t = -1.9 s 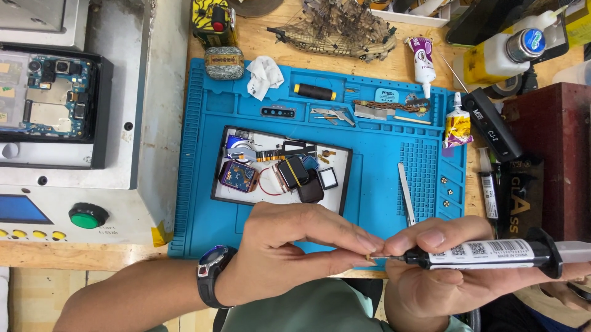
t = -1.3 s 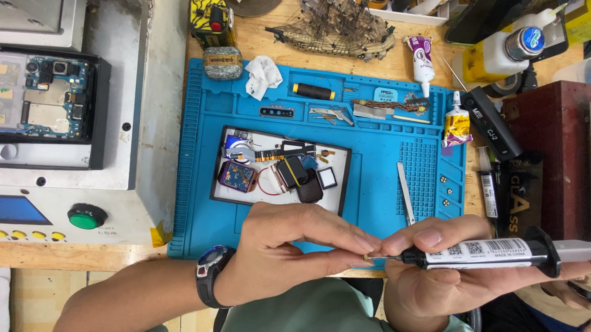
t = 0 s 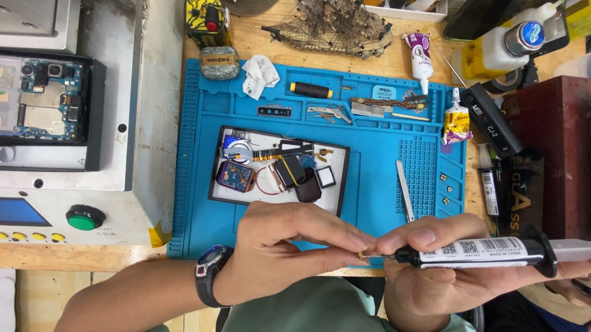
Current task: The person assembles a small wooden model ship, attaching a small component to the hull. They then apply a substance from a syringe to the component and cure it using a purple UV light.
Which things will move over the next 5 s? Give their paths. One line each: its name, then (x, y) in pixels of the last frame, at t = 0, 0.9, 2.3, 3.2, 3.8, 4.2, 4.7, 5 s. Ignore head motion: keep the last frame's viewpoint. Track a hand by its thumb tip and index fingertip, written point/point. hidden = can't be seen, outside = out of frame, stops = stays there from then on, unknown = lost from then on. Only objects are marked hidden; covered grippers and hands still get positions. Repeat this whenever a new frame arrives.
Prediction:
small gold component: (362, 255) (360, 255) (361, 252) (366, 271) (335, 275) (337, 271) (344, 276) (345, 275)
black syringe with white label: (485, 252) (482, 254) (482, 258) (537, 259) (532, 275) (443, 283) (435, 283) (433, 281)
left hand: (357, 269)/(358, 240) (357, 267)/(358, 240) (356, 265)/(358, 237) (366, 287)/(365, 264) (340, 286)/(333, 269) (344, 280)/(333, 265) (349, 283)/(338, 267) (349, 283)/(338, 265)
right hand: (444, 271)/(556, 260) (442, 273)/(553, 263) (442, 274)/(549, 268) (525, 261)/(560, 253) (565, 301)/(576, 267) (501, 291)/(458, 306) (451, 288)/(449, 304) (452, 289)/(447, 302)

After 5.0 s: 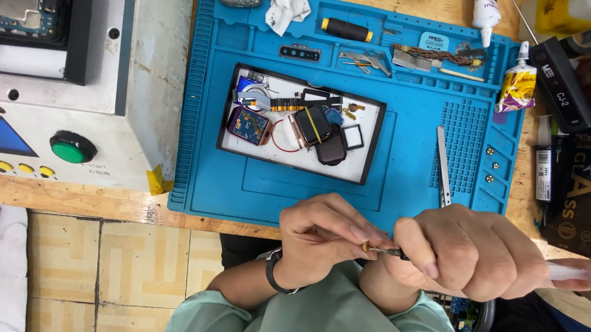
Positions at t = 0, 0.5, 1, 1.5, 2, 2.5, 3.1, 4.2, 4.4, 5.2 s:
right hand: (520, 274)/(498, 292) (541, 273)/(493, 287) (565, 277)/(493, 287) (556, 273)/(494, 288) (518, 267)/(495, 291) (576, 275)/(493, 287) (558, 273)/(494, 288) (537, 264)/(493, 286) (549, 266)/(492, 283) (545, 269)/(492, 285)

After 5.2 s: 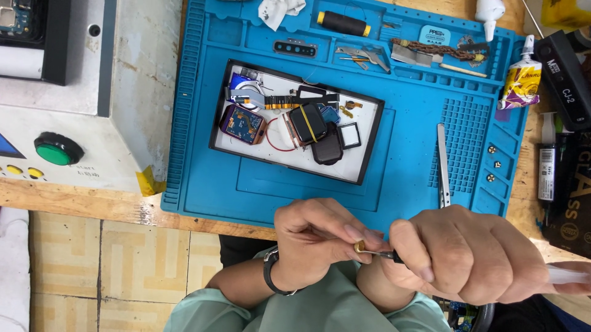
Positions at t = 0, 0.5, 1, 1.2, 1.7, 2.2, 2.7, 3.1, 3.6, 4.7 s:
right hand: (550, 280)/(493, 293) (577, 283)/(493, 291) (588, 284)/(491, 292) (563, 281)/(493, 293) (525, 276)/(495, 295) (552, 274)/(491, 291) (562, 275)/(489, 292) (584, 279)/(493, 291) (582, 272)/(494, 287) outside/(497, 288)

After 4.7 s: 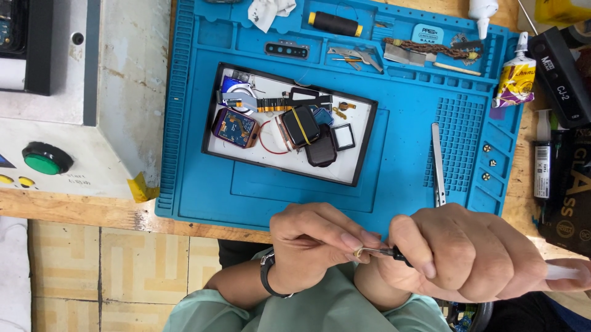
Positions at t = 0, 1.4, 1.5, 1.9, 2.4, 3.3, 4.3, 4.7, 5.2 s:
right hand: (584, 277)/(490, 289) (590, 280)/(490, 289) (577, 274)/(490, 290) (533, 262)/(489, 290) (564, 269)/(488, 290) (563, 270)/(490, 291) (530, 266)/(491, 294) stops

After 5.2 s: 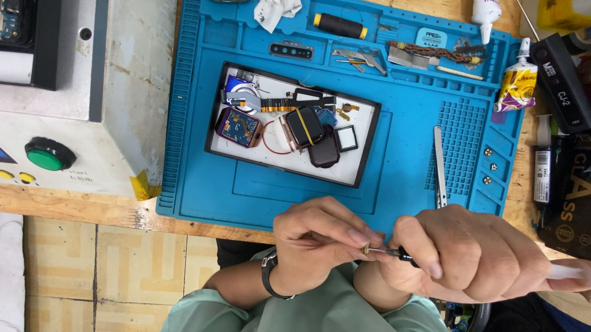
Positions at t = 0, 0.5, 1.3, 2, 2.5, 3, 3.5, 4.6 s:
small gold component: (367, 248) (364, 247) (362, 246) (361, 246) (361, 245) (362, 244) (363, 242) (333, 246)
black syringe with white label: (487, 263) (486, 262) (482, 264) (480, 263) (480, 262) (482, 259) (496, 260) (500, 195)
left hand: (366, 255)/(358, 241) (366, 255)/(357, 238) (362, 254)/(356, 237) (359, 253)/(355, 236) (362, 253)/(354, 235) (362, 252)/(357, 234) (361, 251)/(359, 232) (334, 255)/(331, 242)
right hand: (537, 268)/(492, 292) (535, 267)/(493, 292) (540, 271)/(493, 293) (540, 266)/(494, 287) (582, 276)/(491, 291) (579, 273)/(492, 286) outside/(506, 292) (495, 220)/(527, 192)

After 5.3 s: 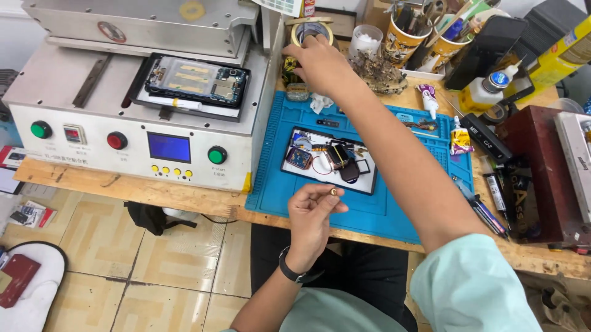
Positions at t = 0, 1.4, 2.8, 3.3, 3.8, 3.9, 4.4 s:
small gold component: (334, 192) (360, 190) (363, 192) (363, 192) (362, 192) (362, 192) (367, 193)
yellow-green patterned UV lamp: (293, 68) (388, 175) (392, 186) (392, 185) (394, 186) (393, 184) (401, 177)
left hand: (335, 196)/(332, 187) (359, 194)/(356, 188) (360, 201)/(354, 189) (359, 199)/(356, 191) (361, 199)/(356, 189) (363, 199)/(356, 189) (371, 199)/(365, 189)
right hand: (298, 70)/(287, 50) (444, 194)/(414, 184) (449, 208)/(420, 196) (448, 208)/(420, 195) (450, 206)/(423, 196) (448, 203)/(421, 195) (445, 188)/(421, 178)

